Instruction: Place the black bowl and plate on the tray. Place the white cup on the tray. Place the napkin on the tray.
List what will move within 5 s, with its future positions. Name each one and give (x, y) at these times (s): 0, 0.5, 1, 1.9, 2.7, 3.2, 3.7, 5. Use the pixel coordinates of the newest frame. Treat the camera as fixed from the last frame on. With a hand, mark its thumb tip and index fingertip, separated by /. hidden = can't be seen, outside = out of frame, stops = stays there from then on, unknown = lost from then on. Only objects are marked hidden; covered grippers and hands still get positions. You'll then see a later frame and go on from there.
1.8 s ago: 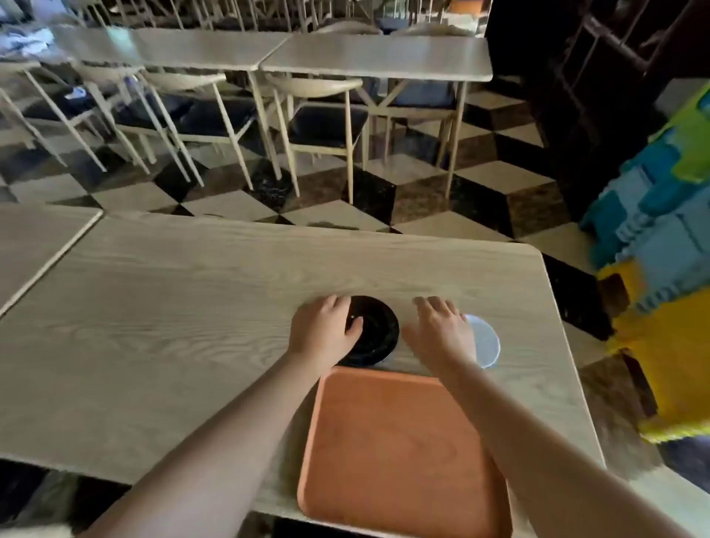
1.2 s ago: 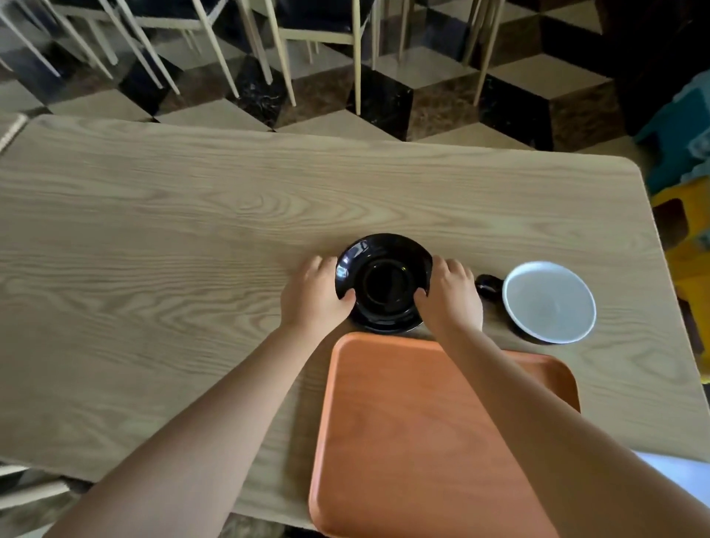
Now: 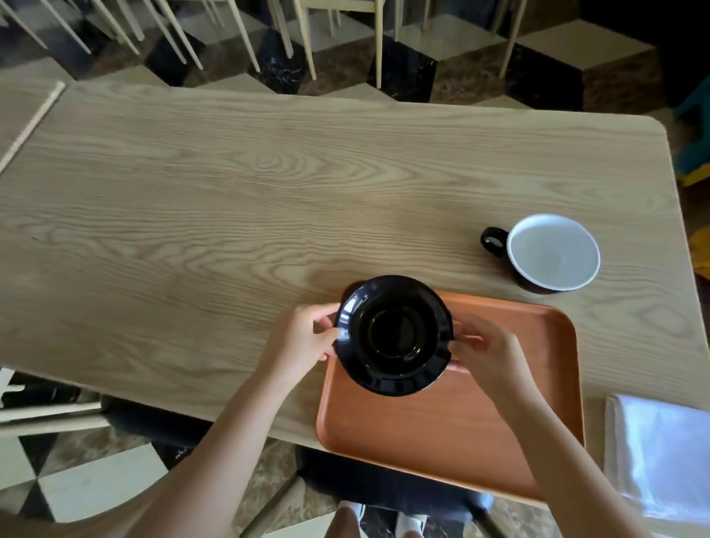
white cup with black handle: (552, 254) (552, 254) (552, 254) (553, 280) (542, 327) (547, 332) stops
folded white napkin: (663, 458) (663, 458) (663, 458) (663, 458) (663, 458) (663, 458) (659, 461) (515, 434)
left hand: (336, 328)/(342, 299) (336, 328)/(339, 302) (478, 293)/(492, 242) (515, 315)/(505, 281) (520, 359)/(499, 328) (623, 479)/(646, 419) (623, 537)/(609, 474) (511, 527)/(520, 453)
right hand: (451, 348)/(437, 315) (449, 349)/(435, 320) (555, 315)/(567, 268) (577, 335)/(592, 295) (566, 384)/(577, 343) (657, 436)/(683, 394) outside (558, 437)/(573, 389)

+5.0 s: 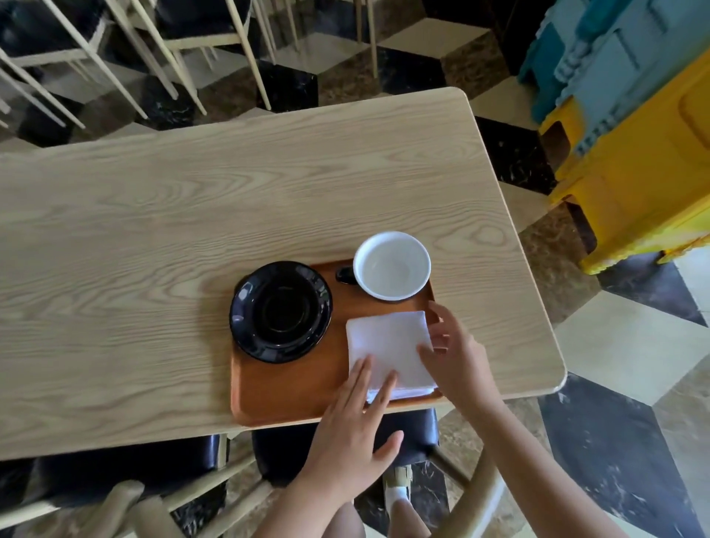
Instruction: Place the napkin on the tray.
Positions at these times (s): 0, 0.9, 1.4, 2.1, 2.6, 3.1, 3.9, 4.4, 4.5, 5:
black glossy saucer: (281, 311) (281, 311) (281, 311) (279, 313) (279, 335) (280, 337) (273, 334) stops
white cup with black handle: (392, 266) (392, 266) (392, 266) (392, 266) (392, 266) (392, 266) (392, 267) (376, 276) stops
left hand: (401, 427)/(395, 367) (399, 433)/(394, 374) (402, 438)/(395, 378) (265, 390)/(263, 356) (266, 419)/(265, 378) (264, 417)/(264, 384) (368, 280)/(357, 244) (352, 291)/(339, 255) (353, 292)/(340, 254) (390, 388)/(398, 360)
right hand: (420, 345)/(425, 305) (420, 381)/(413, 355) (422, 383)/(419, 359) (318, 359)/(317, 342) (321, 382)/(318, 362) (318, 386)/(316, 365) (424, 274)/(422, 237) (410, 282)/(402, 243) (410, 282)/(401, 244) (422, 365)/(415, 343)

